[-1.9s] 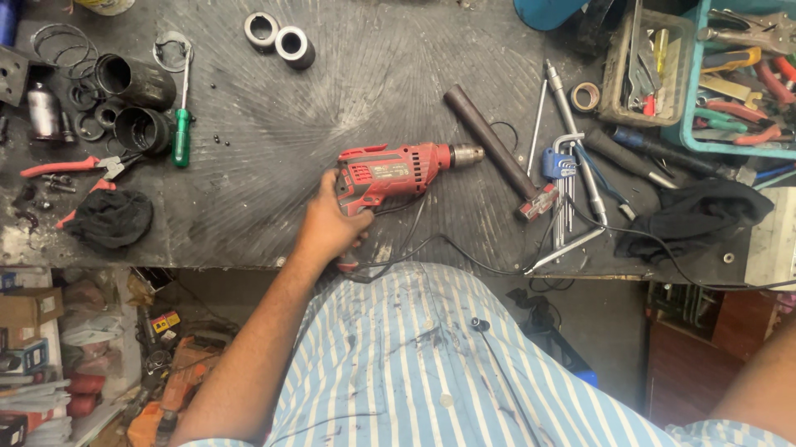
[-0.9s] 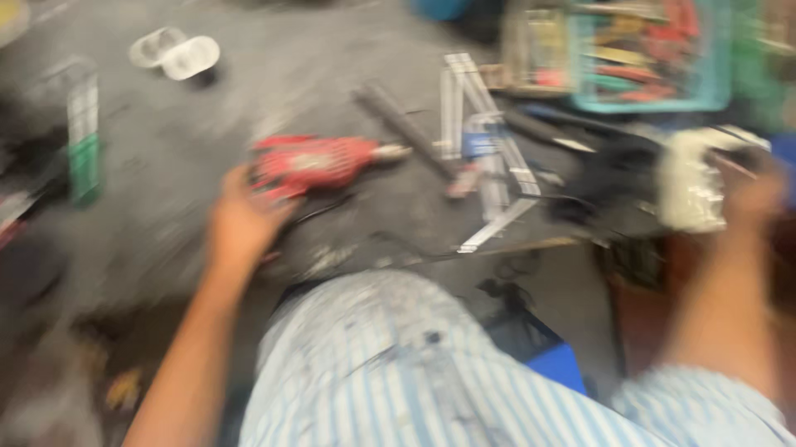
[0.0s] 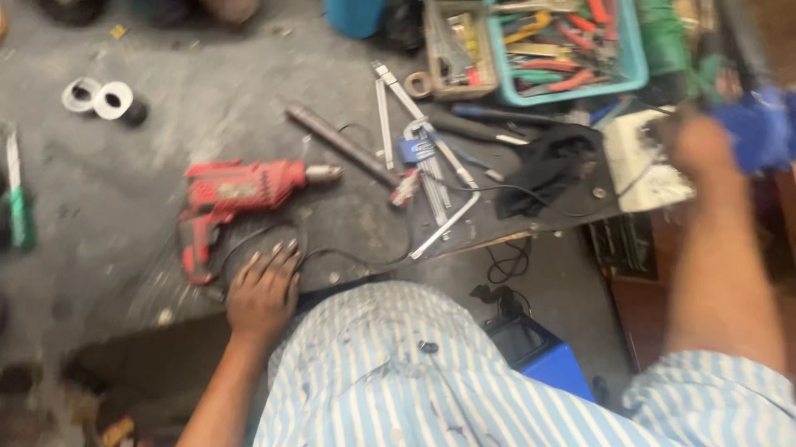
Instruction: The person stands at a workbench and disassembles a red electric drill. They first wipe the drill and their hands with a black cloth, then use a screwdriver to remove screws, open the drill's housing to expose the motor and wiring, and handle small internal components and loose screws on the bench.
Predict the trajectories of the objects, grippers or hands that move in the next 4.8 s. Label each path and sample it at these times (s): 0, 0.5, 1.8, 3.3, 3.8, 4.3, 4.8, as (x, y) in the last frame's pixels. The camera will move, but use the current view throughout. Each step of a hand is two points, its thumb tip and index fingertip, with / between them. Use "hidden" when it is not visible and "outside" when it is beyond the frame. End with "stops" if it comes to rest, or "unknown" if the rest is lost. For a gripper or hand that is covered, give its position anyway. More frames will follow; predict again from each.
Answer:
red corded electric drill: (239, 189) (239, 189) (239, 189) (239, 189) (236, 188) (258, 190) (252, 192)
green and grey cordless driver: hidden hidden hidden (506, 150) outside (68, 356) (150, 344)
black power plug with cord: (668, 128) (484, 123) stops
left hand: (298, 272)/(297, 251) (305, 264)/(292, 237) (295, 199)/(283, 171) (358, 273)/(362, 248) (8, 331)/(46, 276) (68, 391)/(32, 357) (115, 380)/(164, 292)
right hand: (639, 117)/(661, 113) (501, 128)/(489, 112) (684, 76)/(693, 45) (544, 90)/(619, 25) (213, 294)/(185, 269) (215, 292)/(195, 231) (205, 289)/(191, 231)

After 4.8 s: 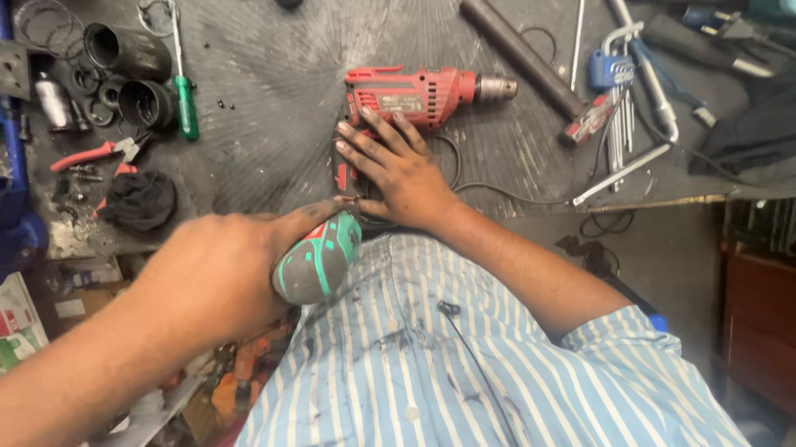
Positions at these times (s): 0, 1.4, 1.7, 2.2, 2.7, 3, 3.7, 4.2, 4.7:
green and grey cordless driver: (320, 257) (193, 215) (226, 213) (282, 241) (246, 212) (182, 169) (296, 140) (256, 119) (241, 96)
left hand: (291, 286)/(331, 205) (218, 258)/(220, 190) (238, 248)/(236, 172) (265, 265)/(287, 181) (244, 253)/(259, 165) (203, 221)/(206, 121) (280, 178)/(299, 91) (262, 169)/(278, 69) (248, 143)/(257, 37)
right hand: (347, 203)/(341, 140) (375, 153)/(370, 142) (363, 163)/(357, 143) (342, 189)/(334, 156) (338, 186)/(338, 166) (356, 131)/(356, 126) (371, 101)/(364, 80) (357, 128)/(355, 102) (357, 121)/(352, 90)

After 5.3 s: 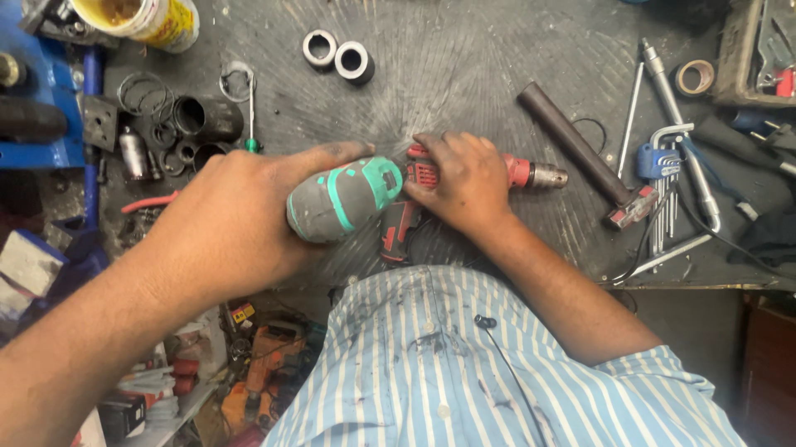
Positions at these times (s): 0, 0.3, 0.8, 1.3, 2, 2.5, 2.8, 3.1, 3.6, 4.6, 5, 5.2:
red corded electric drill: (453, 171) (455, 170) (457, 171) (455, 170) (452, 177) (459, 182) (460, 196) (460, 196) (455, 194) (476, 208) (488, 198) (497, 189)
green and grey cordless driver: (346, 199) (361, 199) (381, 218) (365, 163) (373, 265) (409, 274) (421, 261) (414, 246) (367, 237) (376, 286) (476, 252) (514, 255)
bunch of small silver screws: hidden hidden hidden hidden (472, 127) hidden hidden hidden hidden (445, 98) (452, 98) (452, 98)
left hand: (338, 238)/(360, 154) (345, 229)/(382, 150) (349, 255)/(400, 157) (354, 203)/(384, 131) (362, 300)/(395, 214) (389, 278)/(435, 221) (403, 301)/(435, 220) (392, 285)/(429, 213) (344, 269)/(388, 201) (387, 326)/(405, 228) (446, 287)/(498, 207) (476, 284)/(521, 213)
right hand: (409, 185)/(421, 139) (410, 182)/(421, 140) (406, 175)/(420, 149) (408, 178)/(418, 151) (468, 124)/(452, 119) (447, 216)/(443, 163) (628, 141)/(576, 165) (538, 192)/(551, 193) (434, 212)/(443, 206) (474, 115)/(453, 93) (485, 216)/(490, 153) (486, 199)/(487, 153)

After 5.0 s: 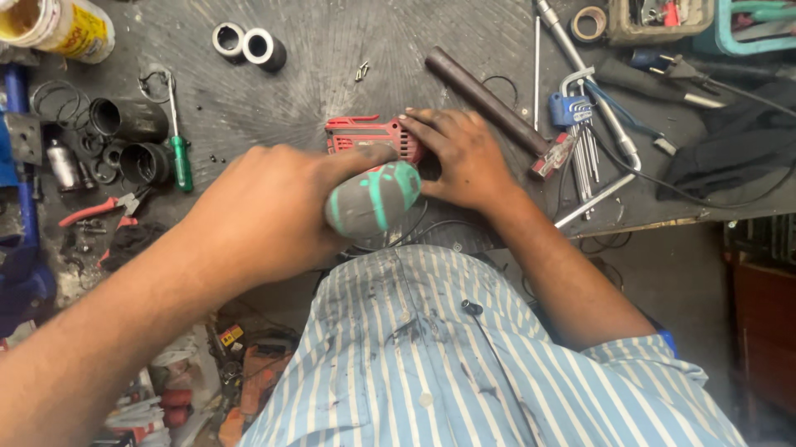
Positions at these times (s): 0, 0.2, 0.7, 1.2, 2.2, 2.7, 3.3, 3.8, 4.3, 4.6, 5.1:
red corded electric drill: (373, 142) (382, 133) (394, 128) (392, 125) (399, 121) (404, 117) (410, 113) hidden hidden hidden hidden
green and grey cordless driver: (374, 199) (412, 197) (433, 204) (394, 176) (354, 132) (390, 129) (360, 120) (404, 121) (443, 135) (431, 141) (422, 127)
left hand: (350, 237)/(389, 152) (378, 230)/(414, 156) (389, 195)/(422, 170) (348, 207)/(399, 140) (316, 162)/(363, 89) (342, 147)/(381, 99) (330, 154)/(376, 73) (355, 145)/(416, 78) (391, 132)/(434, 97) (397, 132)/(428, 103) (390, 135)/(423, 101)
right hand: (414, 182)/(404, 117) (411, 165)/(402, 119) (418, 160)/(402, 121) (418, 172)/(415, 141) (407, 184)/(414, 115) (415, 160)/(415, 121) (420, 171)/(417, 116) (447, 168)/(442, 123) (446, 148)/(451, 137) (444, 153)/(449, 135) (446, 160)/(444, 128)

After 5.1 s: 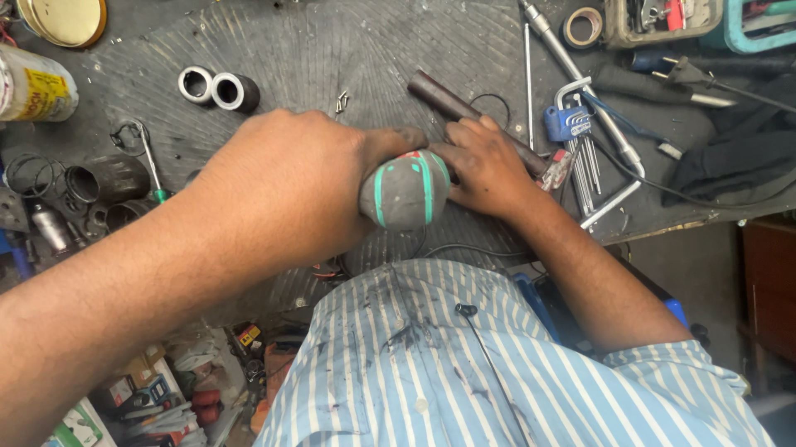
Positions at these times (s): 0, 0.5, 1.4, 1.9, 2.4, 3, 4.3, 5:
red corded electric drill: hidden hidden (327, 184) (375, 181) (363, 187) (358, 184) (358, 184) (377, 183)
green and grey cordless driver: (405, 189) (390, 181) (258, 168) (673, 199) (548, 264) (490, 258) (582, 213) (549, 182)
left hand: (372, 203)/(404, 159) (356, 212)/(402, 133) (280, 241)/(219, 111) (404, 184)/(397, 98) (439, 198)/(415, 111) (433, 190)/(415, 111) (430, 185)/(432, 168) (387, 137)/(391, 116)
right hand: (438, 183)/(432, 151) (431, 196)/(425, 152) (435, 189)/(411, 119) (592, 256)/(596, 196) (549, 312)/(516, 211) (520, 299)/(467, 184) (573, 276)/(540, 206) (545, 240)/(519, 194)

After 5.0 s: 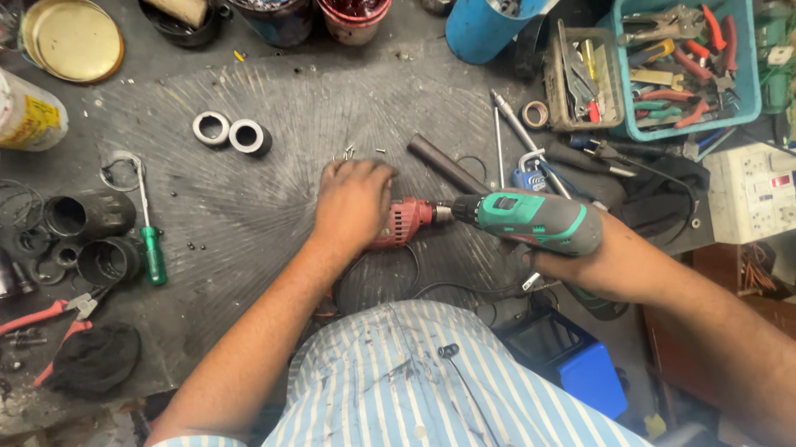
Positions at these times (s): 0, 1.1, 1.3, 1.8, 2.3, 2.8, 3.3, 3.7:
green and grey cordless driver: (532, 219) (482, 205) (485, 211) (502, 212) (511, 217) (291, 316) (197, 320) (193, 321)
left hand: (387, 186)/(391, 169) (412, 248)/(406, 195) (415, 248)/(406, 199) (426, 221)/(420, 202) (376, 169)/(366, 155) (288, 330)/(300, 250) (199, 318)/(187, 279) (302, 332)/(278, 330)
right hand: (533, 264)/(508, 229) (497, 248)/(434, 184) (503, 256)/(441, 189) (511, 266)/(468, 207) (541, 254)/(503, 170) (363, 328)/(328, 296) (356, 298)/(314, 289) (334, 295)/(305, 285)

